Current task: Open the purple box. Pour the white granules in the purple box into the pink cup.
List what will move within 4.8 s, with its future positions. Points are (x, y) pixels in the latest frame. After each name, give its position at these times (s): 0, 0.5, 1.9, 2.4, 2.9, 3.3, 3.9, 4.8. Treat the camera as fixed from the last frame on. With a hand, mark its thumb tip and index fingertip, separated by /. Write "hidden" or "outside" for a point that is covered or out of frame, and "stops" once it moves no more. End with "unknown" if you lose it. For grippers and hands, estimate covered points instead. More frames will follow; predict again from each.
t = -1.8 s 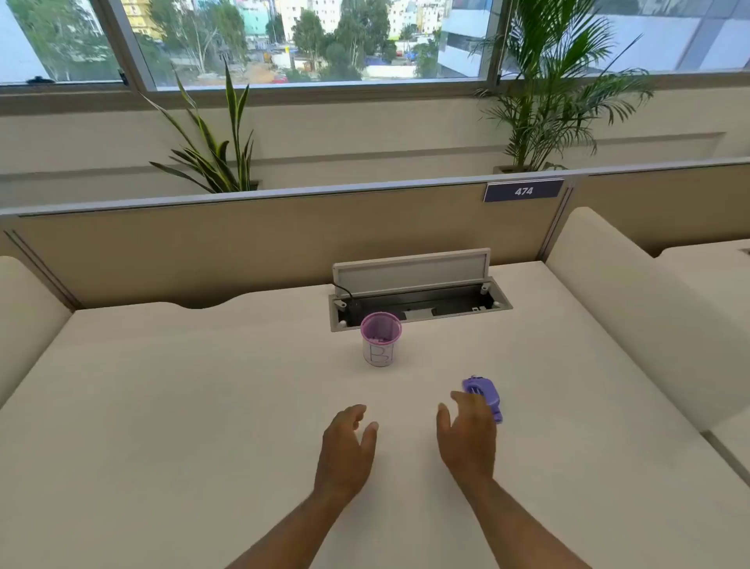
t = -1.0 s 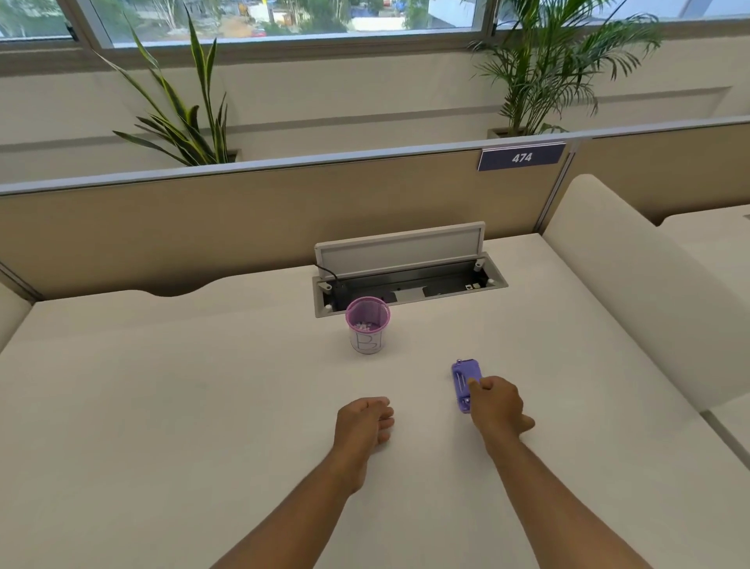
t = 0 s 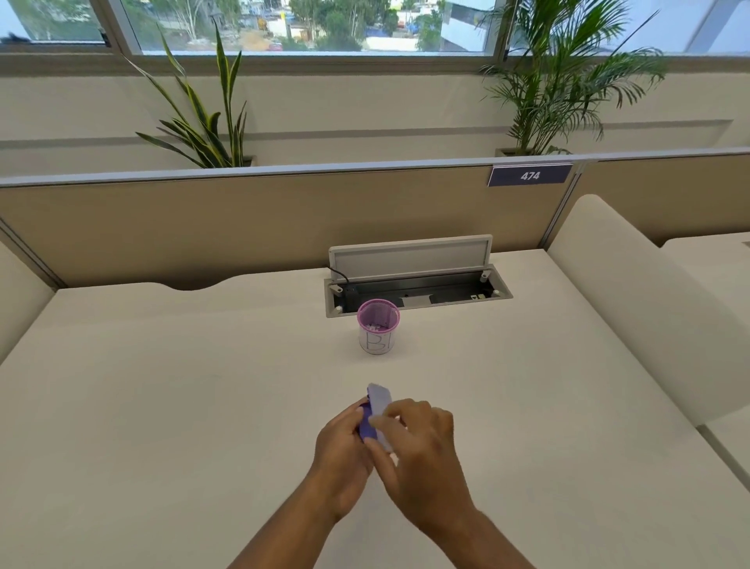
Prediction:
purple plastic box (hole punch body): (369, 420) (364, 429) (359, 433) (360, 435) (365, 433) (363, 434) (357, 437) (345, 406)
translucent plastic lid: (381, 413) (374, 422) (361, 427) (361, 425) (391, 387) (417, 381) (468, 425) (457, 424)
left hand: (365, 414)/(388, 414) (352, 406)/(381, 404) (359, 423)/(379, 420) (357, 421)/(382, 419) (355, 423)/(384, 416) (361, 427)/(385, 420) (354, 433)/(371, 421) (344, 413)/(353, 406)
right hand: (370, 441)/(373, 425) (359, 471)/(373, 437) (376, 458)/(378, 445) (383, 449)/(378, 435) (421, 395)/(409, 397) (453, 390)/(443, 390) (482, 442)/(483, 438) (453, 433)/(447, 435)

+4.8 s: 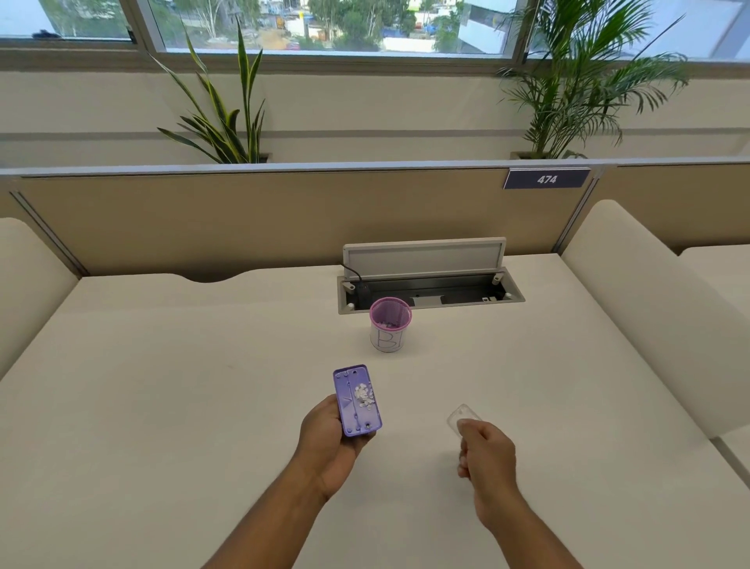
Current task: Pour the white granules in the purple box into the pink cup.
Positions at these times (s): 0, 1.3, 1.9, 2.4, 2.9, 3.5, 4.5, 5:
purple plastic box (hole punch body): (357, 400) (379, 277) (387, 283) (392, 286) (394, 285) (392, 283) (364, 273) (370, 320)
left hand: (355, 407)/(364, 400) (373, 266)/(376, 266) (383, 269)/(386, 265) (385, 272)/(386, 267) (387, 272)/(388, 266) (385, 271)/(387, 265) (352, 269)/(366, 265) (361, 312)/(378, 306)
right hand: (462, 432)/(455, 434) (400, 293)/(401, 280) (408, 302)/(399, 283) (409, 311)/(403, 291) (405, 312)/(409, 289) (401, 312)/(414, 284) (452, 328)/(450, 317) (472, 419)/(489, 408)

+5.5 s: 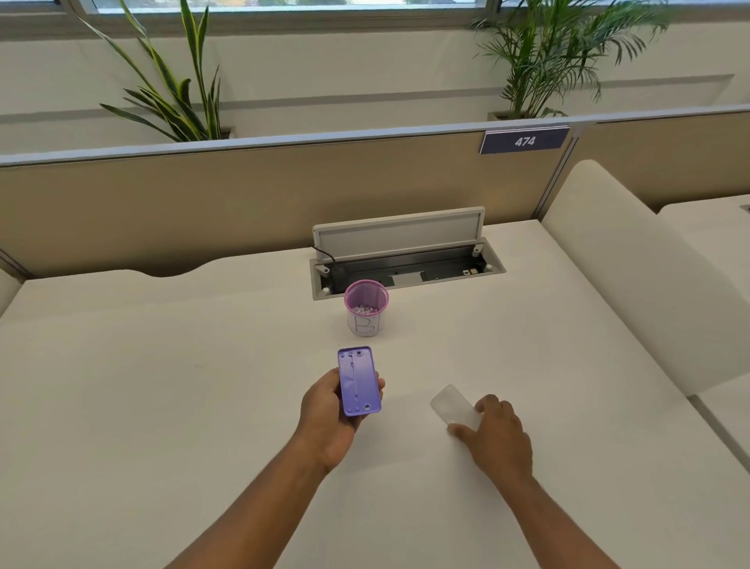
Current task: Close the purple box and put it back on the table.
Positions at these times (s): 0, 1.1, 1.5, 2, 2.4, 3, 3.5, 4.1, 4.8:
purple plastic box (hole punch body): (359, 381) (364, 441) (359, 432) (358, 421) (349, 408) (347, 412) (350, 403) (353, 398) (353, 405)
translucent plastic lid: (458, 412) (365, 426) (357, 433) (357, 423) (349, 410) (346, 414) (349, 405) (352, 400) (352, 406)
left hand: (350, 376)/(368, 370) (338, 410)/(374, 406) (335, 407)/(374, 405) (329, 395)/(358, 382) (324, 384)/(356, 374) (319, 387)/(351, 374) (321, 387)/(349, 371) (345, 395)/(354, 374) (338, 396)/(351, 376)
right hand: (451, 423)/(478, 412) (389, 435)/(379, 414) (372, 454)/(365, 425) (349, 467)/(357, 422) (379, 415)/(386, 452) (371, 423)/(378, 455) (342, 442)/(346, 463) (356, 426)/(352, 459) (377, 402)/(379, 427)

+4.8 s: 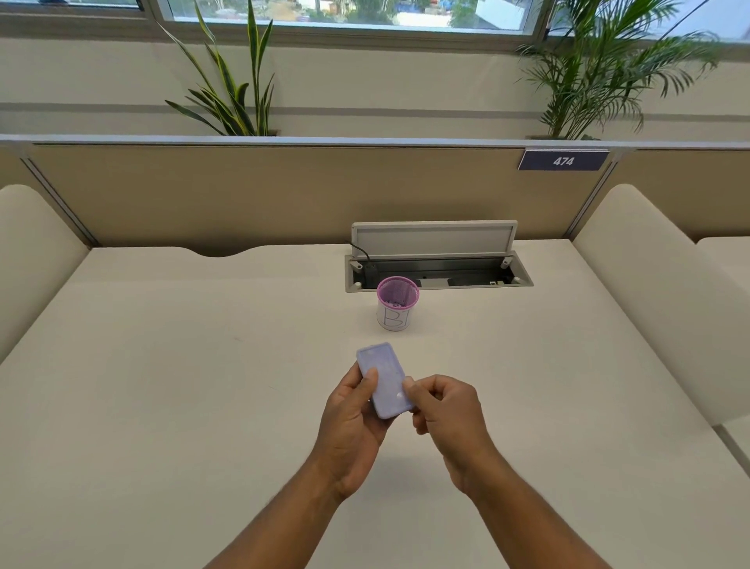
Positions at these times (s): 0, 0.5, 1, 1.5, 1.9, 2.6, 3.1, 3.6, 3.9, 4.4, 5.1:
purple plastic box (hole punch body): (384, 381) (386, 400) (390, 405) (383, 399) (380, 387) (374, 381) (384, 375) (393, 391) (413, 415) (419, 425) (435, 423)
translucent plastic lid: (386, 380) (387, 398) (390, 405) (385, 398) (381, 386) (375, 380) (392, 371) (399, 397) hidden hidden hidden
left hand: (372, 370)/(384, 357) (367, 369)/(388, 365) (374, 367)/(393, 369) (362, 364)/(385, 364) (354, 356)/(374, 357) (348, 351)/(374, 356) (370, 374)/(393, 367) (391, 382)/(394, 372) (392, 400)/(405, 400) (400, 407)/(409, 402) (426, 402)/(431, 398)
right hand: (407, 381)/(407, 404) (400, 385)/(400, 403) (400, 363)/(402, 385) (391, 383)/(396, 394) (375, 412)/(399, 407) (398, 387)/(392, 412) (415, 385)/(407, 405) (417, 361)/(419, 352) (408, 385)/(405, 381) (423, 422)/(420, 409) (438, 426)/(440, 417)

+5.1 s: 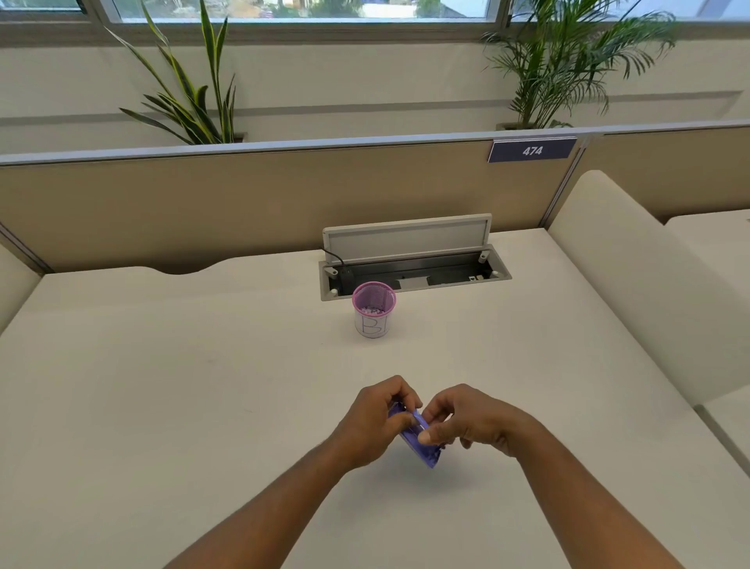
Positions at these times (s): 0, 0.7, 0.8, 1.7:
purple plastic box (hole punch body): (418, 436) (462, 376) stops
left hand: (408, 415)/(412, 411) (379, 389)/(372, 362) (366, 388)/(347, 354) (345, 395)/(318, 357)
right hand: (421, 440)/(423, 429) (455, 381)/(477, 383) (458, 375)/(481, 379) (452, 373)/(476, 381)

